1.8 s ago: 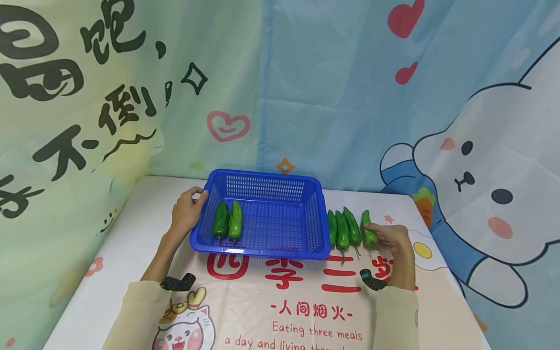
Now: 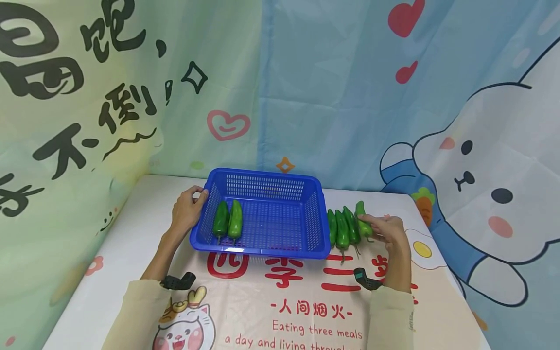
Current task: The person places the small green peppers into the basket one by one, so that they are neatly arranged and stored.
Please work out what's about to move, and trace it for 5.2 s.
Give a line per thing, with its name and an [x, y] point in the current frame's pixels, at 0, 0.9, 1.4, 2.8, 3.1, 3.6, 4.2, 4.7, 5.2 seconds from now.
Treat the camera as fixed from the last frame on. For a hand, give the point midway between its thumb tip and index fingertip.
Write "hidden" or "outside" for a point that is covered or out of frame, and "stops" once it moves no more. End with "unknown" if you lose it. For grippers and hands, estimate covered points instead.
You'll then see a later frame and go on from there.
light green pepper: [363, 222] [358, 217] [351, 211] [335, 207] [332, 206] [322, 205] [312, 204] [305, 204] [297, 205]
right hand: [373, 217] [365, 212] [358, 208] [341, 204] [339, 204] [330, 202] [320, 202] [312, 202] [305, 203]

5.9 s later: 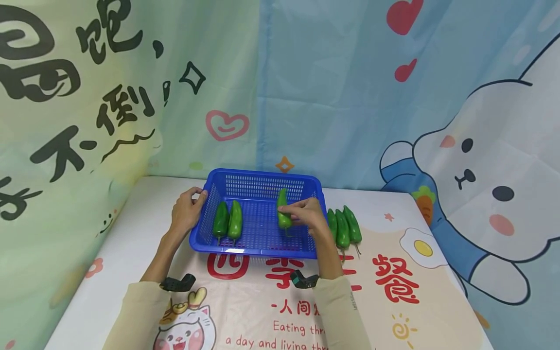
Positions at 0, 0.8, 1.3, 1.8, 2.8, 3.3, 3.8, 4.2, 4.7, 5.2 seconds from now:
light green pepper: [283, 210] [268, 216] [261, 214] [258, 214] [248, 220] stops
right hand: [290, 208] [275, 215] [270, 210] [270, 207] [261, 213] [266, 208] [271, 207] [275, 208] [279, 207] [288, 201]

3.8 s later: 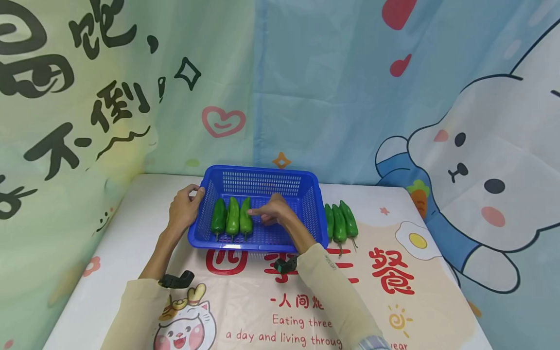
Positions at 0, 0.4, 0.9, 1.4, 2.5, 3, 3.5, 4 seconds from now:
right hand: [269, 204] [272, 204] [276, 203] [286, 197] [319, 193] [337, 193] [352, 196] [361, 205]

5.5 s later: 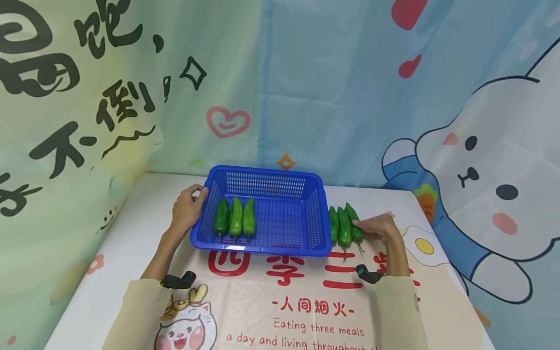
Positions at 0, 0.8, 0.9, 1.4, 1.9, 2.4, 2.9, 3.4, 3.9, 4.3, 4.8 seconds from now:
dark green pepper: [354, 224] [355, 224] [355, 224] [356, 223] [359, 221] [360, 218] [359, 216] [357, 208] [349, 199] [337, 196] [322, 198]
right hand: [365, 221] [367, 223] [367, 223] [369, 221] [378, 215] [377, 214] [371, 214] [367, 206] [358, 198] [346, 195] [332, 196]

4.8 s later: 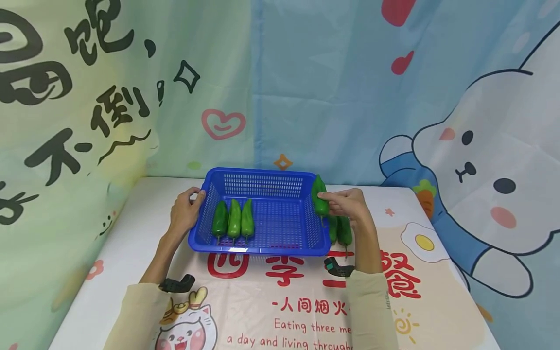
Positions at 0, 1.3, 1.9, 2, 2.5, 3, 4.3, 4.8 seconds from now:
dark green pepper: [319, 197] [300, 199] [288, 202] [286, 203] [277, 208] [271, 212] [262, 219] [262, 220]
right hand: [329, 195] [310, 199] [297, 202] [294, 202] [286, 208] [281, 211] [272, 215] [271, 215]

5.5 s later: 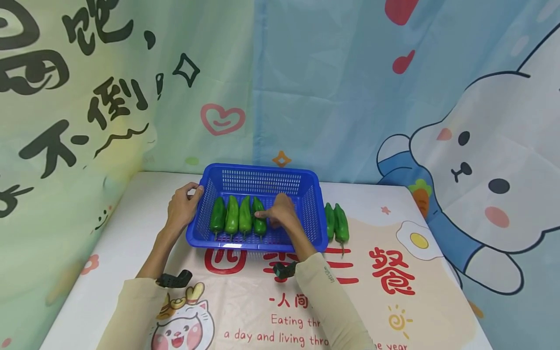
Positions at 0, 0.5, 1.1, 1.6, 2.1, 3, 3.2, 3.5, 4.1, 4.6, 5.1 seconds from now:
right hand: [271, 213] [275, 211] [287, 204] [306, 198] [330, 197] [355, 209] [358, 214] [357, 220] [349, 223] stops

